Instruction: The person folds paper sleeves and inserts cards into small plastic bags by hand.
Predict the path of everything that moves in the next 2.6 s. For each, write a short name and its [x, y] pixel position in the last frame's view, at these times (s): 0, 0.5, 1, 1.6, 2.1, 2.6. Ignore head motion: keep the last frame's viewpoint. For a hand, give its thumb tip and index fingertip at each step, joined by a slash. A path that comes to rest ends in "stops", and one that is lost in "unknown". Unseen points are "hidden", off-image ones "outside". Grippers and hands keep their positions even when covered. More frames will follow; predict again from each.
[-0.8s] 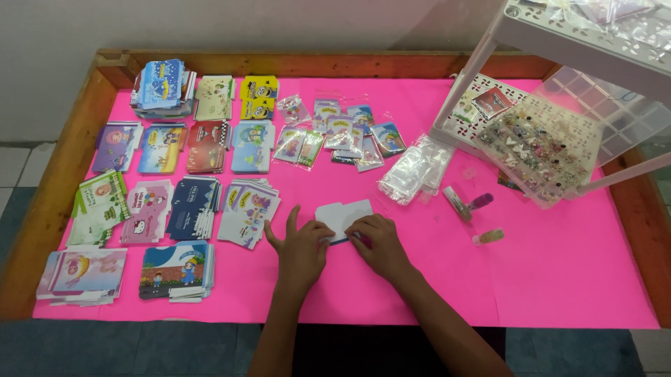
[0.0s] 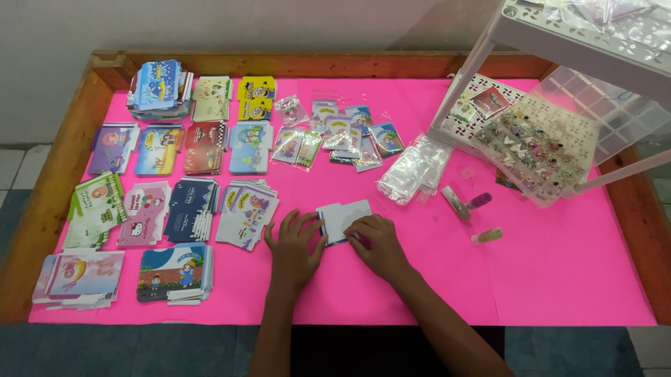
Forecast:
left hand: [324, 235]/[322, 222] [321, 236]/[322, 224] [329, 244]/[321, 227] stops
right hand: [350, 237]/[346, 234] [350, 238]/[346, 236] [375, 225]/[376, 219] [362, 229]/[363, 220] [355, 222]/[354, 209] [342, 242]/[340, 228]

